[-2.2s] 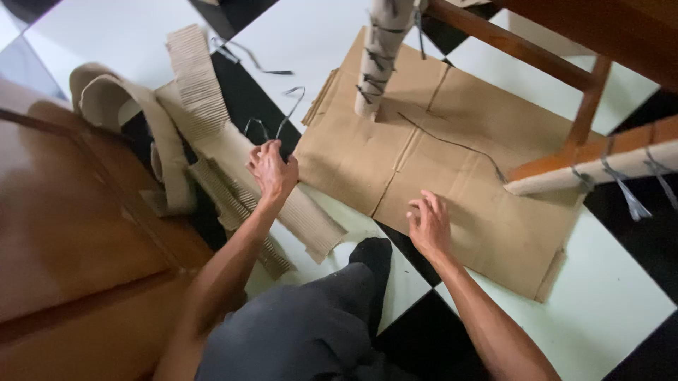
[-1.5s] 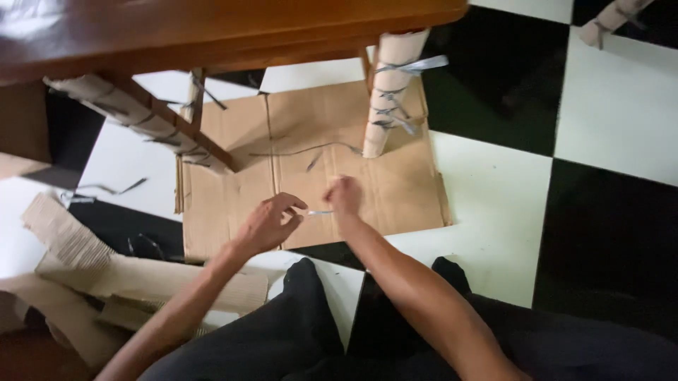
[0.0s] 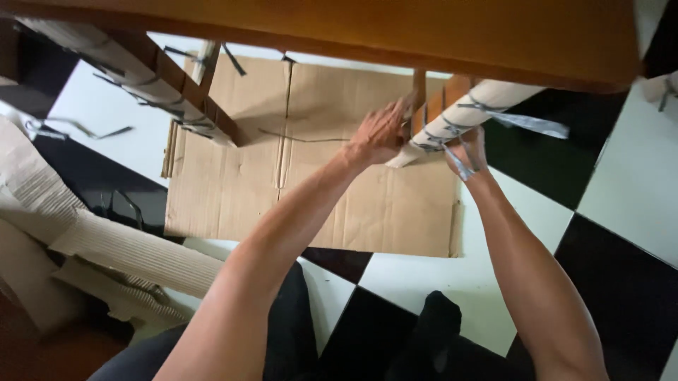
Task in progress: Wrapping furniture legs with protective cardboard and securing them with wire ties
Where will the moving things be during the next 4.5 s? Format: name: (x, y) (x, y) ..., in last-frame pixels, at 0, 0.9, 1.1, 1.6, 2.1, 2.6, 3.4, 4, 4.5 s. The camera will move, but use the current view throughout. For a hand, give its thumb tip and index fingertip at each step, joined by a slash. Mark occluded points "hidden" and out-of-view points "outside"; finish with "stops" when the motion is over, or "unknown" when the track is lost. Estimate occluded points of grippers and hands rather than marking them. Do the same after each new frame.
short grey plastic tie: hidden (395, 143) (393, 152) (391, 164) (395, 173) (395, 170) (407, 171) (406, 169) (412, 168)
left hand: (403, 142)/(407, 96) (381, 157)/(375, 164) (383, 166)/(378, 173) (380, 185)/(370, 192) (383, 191)/(375, 195) (408, 197)/(401, 194) (398, 178)/(403, 170) (403, 178)/(405, 177) (406, 167)/(402, 161)
right hand: (430, 134)/(429, 133) (414, 176)/(416, 179) (413, 185)/(413, 188) (425, 179)/(429, 163) (415, 177)/(409, 170) (407, 171)/(398, 165) (407, 176)/(403, 170) (412, 169)/(415, 170) (412, 170)/(418, 175)

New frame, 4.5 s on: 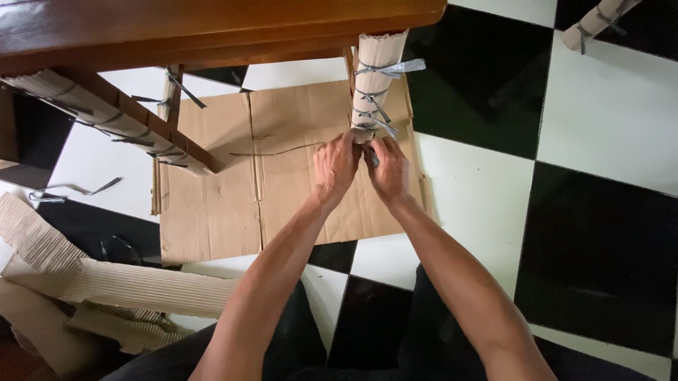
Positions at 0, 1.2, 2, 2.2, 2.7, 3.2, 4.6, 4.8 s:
left hand: (358, 148)/(353, 144) (361, 142)/(363, 147) (337, 140)/(335, 147) (333, 134)/(329, 140) (332, 134)/(329, 139) (332, 131)/(328, 135) (361, 143)/(361, 143) (365, 142)/(361, 142)
right hand: (361, 148)/(367, 151) (369, 143)/(366, 148) (382, 146)/(379, 153) (386, 142)/(387, 150) (388, 145)/(400, 132) (377, 135)/(370, 146) (375, 143)/(371, 145) (371, 148)/(369, 148)

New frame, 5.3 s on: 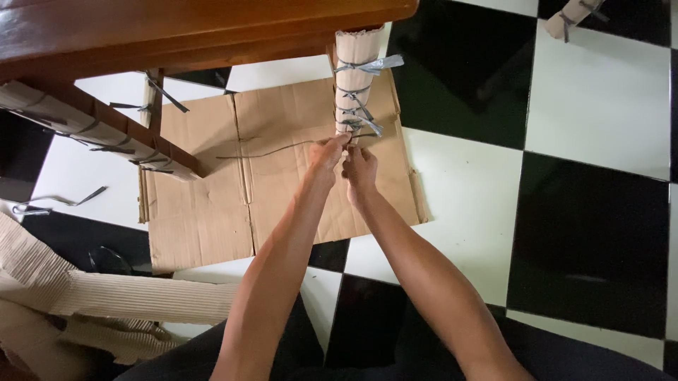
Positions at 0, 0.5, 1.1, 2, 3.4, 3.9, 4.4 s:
left hand: (350, 136)/(346, 142) (351, 138)/(347, 143) (346, 139)/(343, 141) (346, 137)/(345, 135) (547, 315)/(539, 321) unknown
right hand: (357, 143)/(354, 148) (358, 140)/(354, 144) (355, 133)/(351, 140) (355, 132)/(351, 141) (360, 179)/(363, 181) (358, 182)/(362, 185) (294, 170)/(292, 145)

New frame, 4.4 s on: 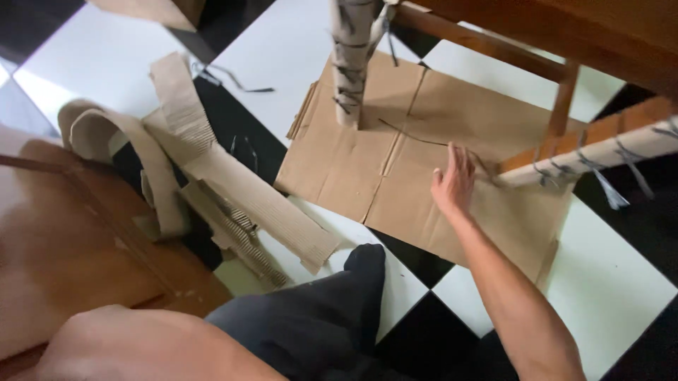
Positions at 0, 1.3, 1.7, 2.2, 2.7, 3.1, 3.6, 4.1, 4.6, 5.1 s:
short grey plastic tie: (245, 147) (245, 147) (249, 159) (341, 165) (377, 178) (470, 210) (527, 195) (511, 181) (493, 167) (496, 169)
long grey plastic tie: (438, 143) (372, 181) stops
flat corrugated cardboard strip: (263, 206) (222, 219) (230, 209) stops
left hand: outside/(533, 366) (258, 216)/(238, 193) (252, 184)/(248, 180) (321, 183)/(321, 180) (348, 174)/(348, 166) (400, 170)/(403, 153) (464, 140)/(477, 136) (496, 157)/(490, 162) (478, 170)/(476, 171) (474, 181)/(469, 186)
right hand: (439, 173)/(452, 150) (374, 224)/(369, 203) (375, 223)/(370, 205) (375, 173)/(371, 142) (397, 185)/(392, 193) (485, 204)/(480, 206) (534, 174)/(532, 175) (545, 176)/(511, 180) (519, 201)/(520, 205) (516, 201)/(513, 204)

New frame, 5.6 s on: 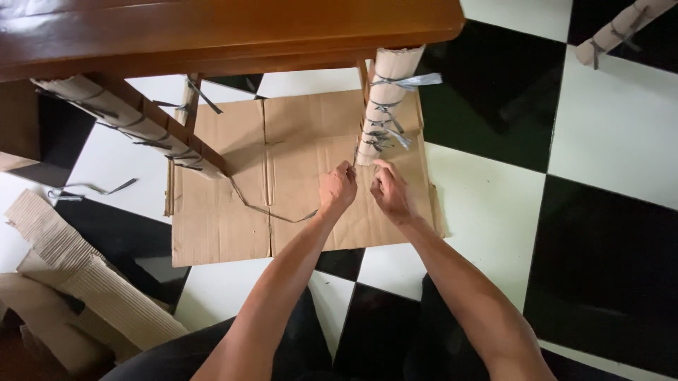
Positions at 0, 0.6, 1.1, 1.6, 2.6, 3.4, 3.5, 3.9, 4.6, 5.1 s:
short grey plastic tie: (356, 156) (362, 164) (363, 163) (364, 165) (364, 170) (369, 157) (366, 156) (363, 154) (364, 155) (359, 159)
left hand: (351, 174)/(352, 177) (364, 180)/(366, 181) (359, 170)/(359, 169) (355, 174)/(356, 163) (359, 169)/(358, 169) (333, 152)/(333, 151) (332, 150)/(331, 150) (335, 147)/(334, 149) (336, 140)/(338, 143) (340, 143)/(339, 146)
right hand: (376, 179)/(379, 181) (369, 170)/(367, 166) (366, 172)/(361, 171) (365, 175)/(363, 165) (370, 174)/(369, 172) (398, 154)/(393, 158) (398, 154)/(394, 155) (399, 153)/(392, 150) (375, 157)/(376, 169) (376, 163)/(377, 160)

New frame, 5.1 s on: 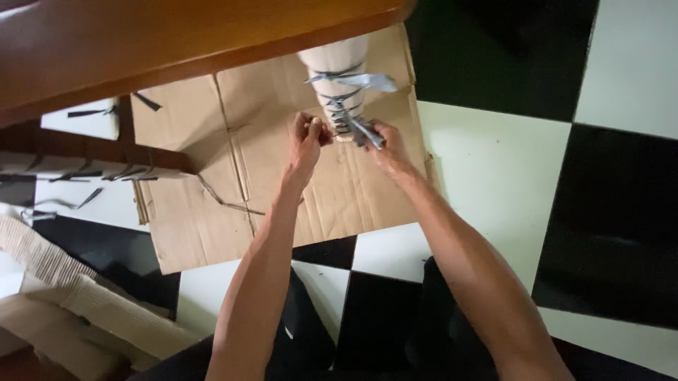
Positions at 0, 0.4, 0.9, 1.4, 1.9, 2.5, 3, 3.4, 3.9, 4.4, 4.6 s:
short grey plastic tie: (341, 134) (349, 140) (354, 150) (359, 150) (353, 156) (350, 158) (348, 159) (348, 153) (348, 144) stops
left hand: (316, 117)/(317, 120) (335, 136)/(327, 139) (348, 134)/(347, 145) (356, 138)/(349, 143) (352, 141)/(346, 142) (350, 143)/(348, 143) (346, 143)/(349, 148) (343, 140)/(345, 146) (343, 138)/(345, 145) (350, 143)/(346, 142) (349, 143)/(346, 143)
right hand: (361, 138)/(362, 136) (362, 130)/(358, 136) (364, 134)/(358, 142) (359, 150)/(351, 157) (357, 143)/(358, 140) (358, 141)/(361, 141) (353, 137)/(357, 139) (347, 146)/(353, 139) (351, 146)/(355, 141) (356, 138)/(356, 133) (352, 138)/(356, 134)

